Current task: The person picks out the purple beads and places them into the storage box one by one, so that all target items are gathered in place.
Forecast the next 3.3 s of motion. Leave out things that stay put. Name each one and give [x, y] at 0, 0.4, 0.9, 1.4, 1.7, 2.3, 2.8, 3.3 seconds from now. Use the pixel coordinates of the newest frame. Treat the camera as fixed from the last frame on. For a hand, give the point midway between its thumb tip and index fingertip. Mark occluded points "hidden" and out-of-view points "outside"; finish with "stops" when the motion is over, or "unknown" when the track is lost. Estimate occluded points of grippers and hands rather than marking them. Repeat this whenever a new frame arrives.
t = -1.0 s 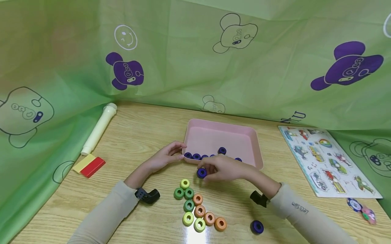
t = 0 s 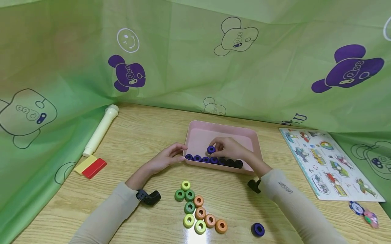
purple ring bead: [258, 230] [258, 230] [258, 230] [258, 230] [258, 230] [258, 233] [254, 191] [237, 155]
right hand: [214, 151] [211, 151] [215, 149] [246, 184] [258, 214] [261, 234] [258, 192] [243, 153]

